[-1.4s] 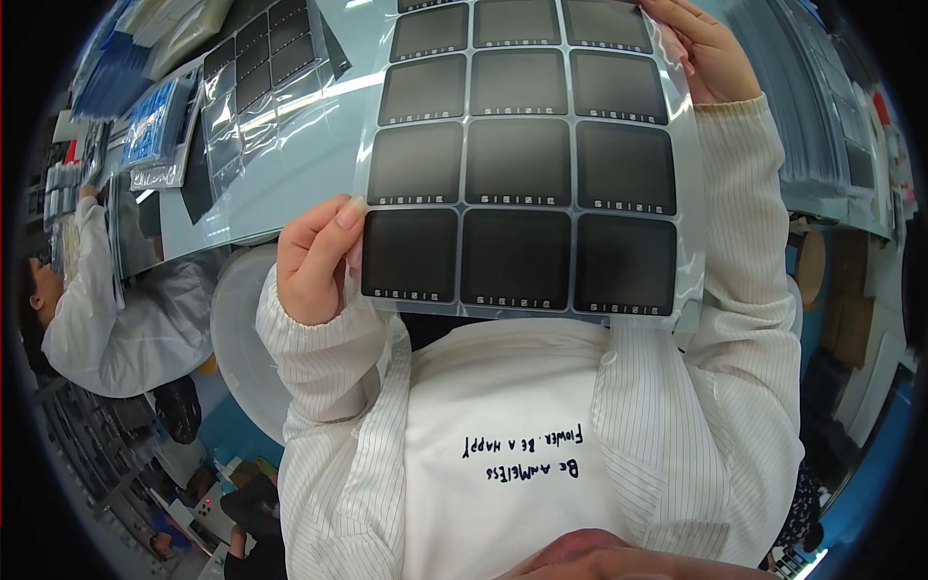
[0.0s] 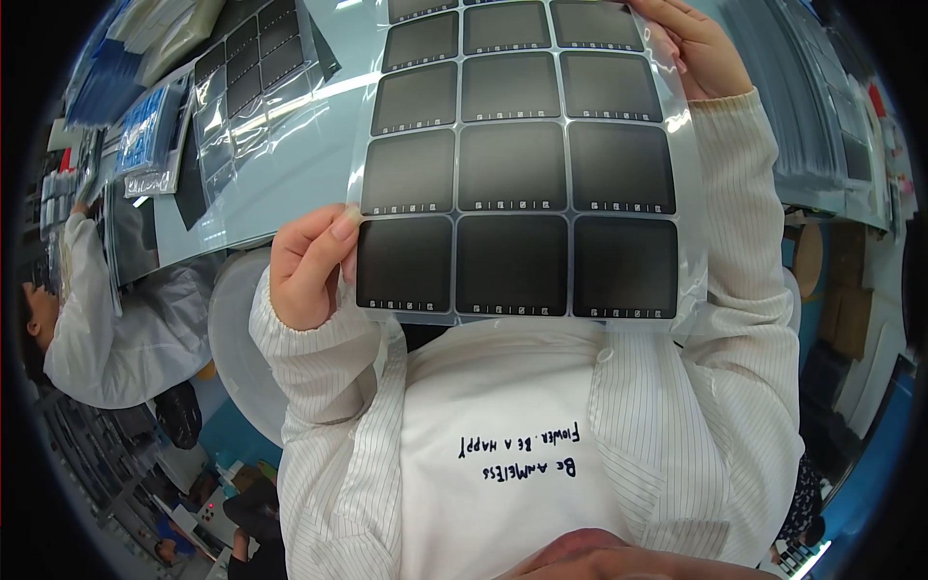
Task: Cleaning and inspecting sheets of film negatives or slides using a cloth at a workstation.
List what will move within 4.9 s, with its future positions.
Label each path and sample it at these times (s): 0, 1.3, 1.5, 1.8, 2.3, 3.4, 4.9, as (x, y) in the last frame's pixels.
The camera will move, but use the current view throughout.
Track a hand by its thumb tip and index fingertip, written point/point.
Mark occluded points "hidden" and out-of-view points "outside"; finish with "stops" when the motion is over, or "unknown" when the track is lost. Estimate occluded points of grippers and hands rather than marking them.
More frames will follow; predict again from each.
clear sheet with grid of dark film panels: (510, 87) (534, 108) (538, 110) (536, 110) (528, 111) (485, 94) (487, 161)
single dark film panel: (510, 167) (539, 196) (543, 197) (549, 199) (545, 196) (498, 188) hidden
left hand: (342, 215)/(349, 268) (381, 250)/(373, 293) (381, 251)/(374, 293) (385, 258)/(377, 295) (400, 258)/(389, 291) (521, 216)/(441, 209) (306, 231)/(308, 231)
right hand: outside (665, 3)/(645, 7) (665, 6)/(646, 8) (676, 10)/(652, 7) (678, 4)/(657, 5) (575, 221)/(555, 135) (573, 286)/(565, 221)

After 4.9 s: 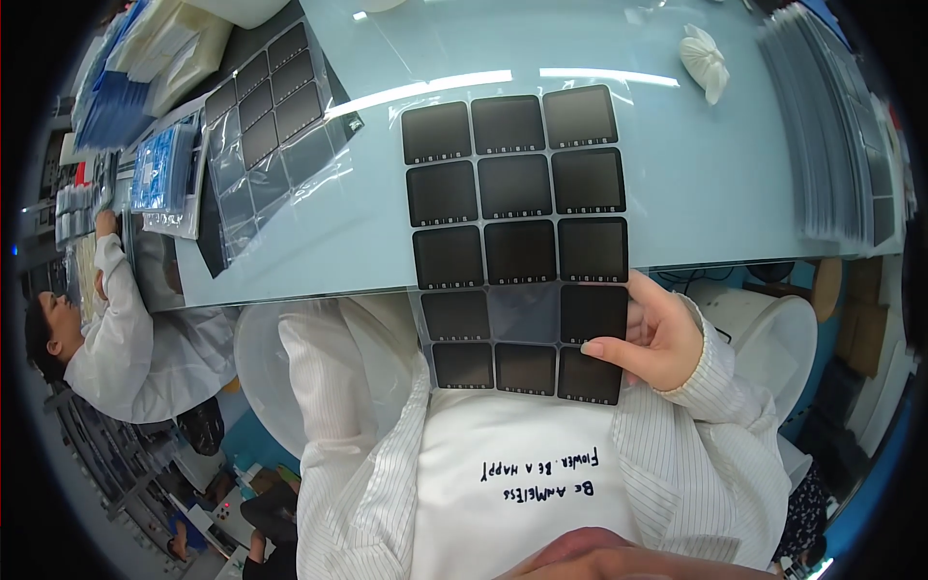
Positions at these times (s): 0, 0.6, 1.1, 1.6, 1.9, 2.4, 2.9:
clear sheet with grid of dark film panels: (519, 251) (516, 211) (522, 138) stops
partly filled clear sheet of film panels: (270, 142) (270, 142) (270, 142) (260, 131) (261, 174) (301, 459) (345, 435)
left hand: (331, 266)/(333, 264) (314, 300)/(333, 280) (272, 285)/(266, 244) (265, 178)/(214, 177) (214, 232)/(227, 208) (334, 430)/(291, 381) (385, 470)/(418, 464)
right hand: (595, 350)/(591, 283) (599, 318)/(592, 262) (616, 217)/(624, 155) (678, 191)/(700, 149) (714, 226)/(718, 183) (400, 454)/(334, 374) (472, 443)/(417, 385)

